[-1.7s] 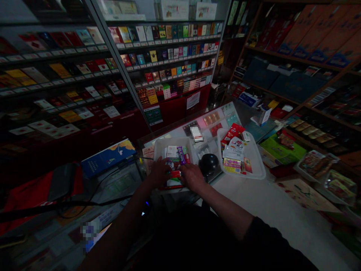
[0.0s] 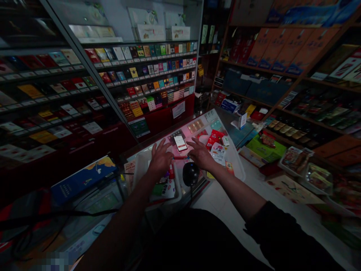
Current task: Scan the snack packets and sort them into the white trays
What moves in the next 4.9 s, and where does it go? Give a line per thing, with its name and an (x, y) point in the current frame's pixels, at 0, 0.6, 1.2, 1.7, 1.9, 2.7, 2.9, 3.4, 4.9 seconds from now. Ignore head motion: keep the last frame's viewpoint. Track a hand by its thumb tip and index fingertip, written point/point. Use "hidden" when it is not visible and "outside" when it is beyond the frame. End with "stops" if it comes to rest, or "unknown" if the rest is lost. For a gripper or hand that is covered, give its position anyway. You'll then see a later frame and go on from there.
short red snack stick: (180, 157) (188, 157) (190, 160) (188, 159) (187, 159) (201, 155) (207, 155) (216, 162) hidden
left hand: (172, 157)/(173, 160) (180, 155)/(181, 159) (181, 158)/(183, 160) (180, 157)/(181, 160) (180, 157)/(181, 159) (194, 152)/(195, 154) (200, 153)/(200, 155) (209, 157)/(208, 158) (176, 159)/(177, 158)
right hand: (190, 156)/(188, 158) (195, 157)/(193, 157) (197, 159)/(195, 159) (195, 158)/(193, 158) (194, 158)/(193, 159) (208, 154)/(206, 155) (213, 155)/(211, 156) (221, 161)/(219, 162) (196, 156)/(197, 157)

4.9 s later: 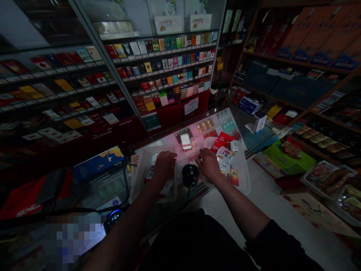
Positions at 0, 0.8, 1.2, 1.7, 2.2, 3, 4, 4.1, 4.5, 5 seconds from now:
green and purple candy pack: hidden hidden (155, 174) (154, 171) (154, 155) (171, 151) (186, 155) (187, 156) (188, 157) (190, 158)
left hand: (174, 160)/(177, 158) (146, 169)/(148, 169) (148, 172)/(150, 172) (148, 170)/(150, 169) (149, 157)/(150, 156) (165, 149)/(166, 148) (185, 164)/(182, 153) (185, 164)/(182, 154) (185, 164)/(183, 155) (187, 164)/(185, 155)
right hand: (196, 159)/(197, 160) (160, 174)/(162, 172) (156, 175)/(161, 175) (157, 171)/(161, 170) (163, 159)/(163, 157) (180, 155)/(178, 151) (186, 167)/(194, 155) (187, 167)/(194, 156) (190, 165)/(194, 158) (192, 164)/(197, 157)

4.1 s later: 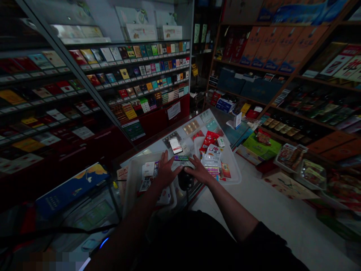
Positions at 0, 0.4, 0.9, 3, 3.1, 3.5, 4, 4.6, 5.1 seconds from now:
green and purple candy pack: (181, 158) (182, 160) (184, 160) (214, 164) (214, 163) (213, 165) (212, 167) (210, 170) (210, 170)
left hand: (180, 167)/(176, 157) (180, 167)/(177, 159) (182, 167)/(179, 158) (215, 162)/(216, 161) (216, 162)/(216, 160) (221, 162)/(218, 155) (193, 168)/(190, 159) (147, 181)/(145, 176) (143, 194)/(145, 191)

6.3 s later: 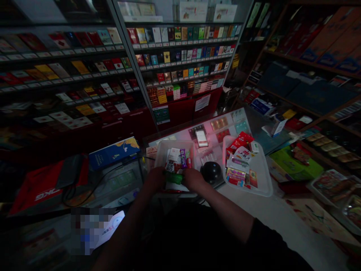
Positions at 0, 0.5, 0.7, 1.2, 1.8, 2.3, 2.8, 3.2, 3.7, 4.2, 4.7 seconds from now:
green and white snack packet: (175, 178) (187, 165) (192, 160) (205, 153) (215, 155) (214, 157) (214, 157) (217, 158) (222, 156) (233, 159) (239, 165)
left hand: (164, 175)/(167, 176) (172, 166)/(174, 168) (178, 162)/(179, 164) (193, 154)/(194, 156) (206, 154)/(207, 155) (206, 156)/(208, 157) (206, 157)/(207, 158) (207, 158)/(207, 158) (213, 155)/(214, 155) (228, 156)/(227, 156) (233, 159)/(233, 160)
right hand: (183, 181)/(183, 178) (199, 164)/(198, 161) (207, 159)/(206, 158) (222, 153)/(220, 154) (232, 156)/(230, 155) (233, 156)/(230, 155) (233, 156)/(231, 156) (234, 157)/(231, 156) (242, 156)/(239, 156) (253, 161)/(251, 160) (257, 168)/(256, 169)

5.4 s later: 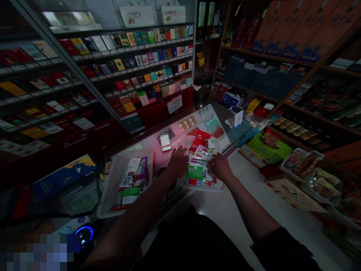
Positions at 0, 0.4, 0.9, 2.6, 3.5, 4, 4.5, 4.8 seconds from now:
long red snack stick: (121, 207) (121, 207) hidden (117, 213) (113, 208) (113, 200) (112, 194) (113, 188)
left hand: (187, 164)/(188, 163) (180, 167)/(180, 168) (139, 177)/(142, 178) (121, 211)/(121, 214) (111, 211)/(116, 207) (107, 205)/(114, 192) (106, 194)/(111, 182) (120, 183)/(125, 181)
right hand: (210, 165)/(209, 165) (203, 160)/(203, 162) (177, 166)/(177, 167) (121, 213)/(131, 207) (133, 204)/(132, 205) (139, 192)/(140, 190) (140, 191)/(145, 185) (132, 198)/(139, 196)

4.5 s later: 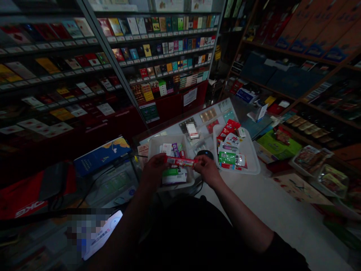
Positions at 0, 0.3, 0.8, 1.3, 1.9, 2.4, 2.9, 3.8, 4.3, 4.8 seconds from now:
long red snack stick: (181, 162) (183, 157) (196, 146) (201, 141) (202, 144) (201, 145) (199, 145) (198, 146) (199, 146) (209, 142)
left hand: (169, 164)/(166, 156) (182, 154)/(182, 155) (197, 149)/(198, 146) (188, 145)/(188, 146) (189, 143)/(189, 145) (189, 144)/(188, 147) (187, 143)/(186, 146) (186, 142)/(186, 145) (187, 142)/(187, 145) (198, 139)/(198, 141)
right hand: (194, 165)/(194, 162) (189, 170)/(192, 170) (206, 142)/(204, 140) (216, 134)/(213, 137) (219, 143)/(216, 143) (215, 144)/(214, 146) (212, 146)/(211, 148) (209, 146)/(208, 147) (211, 147)/(208, 147) (223, 145)/(219, 146)

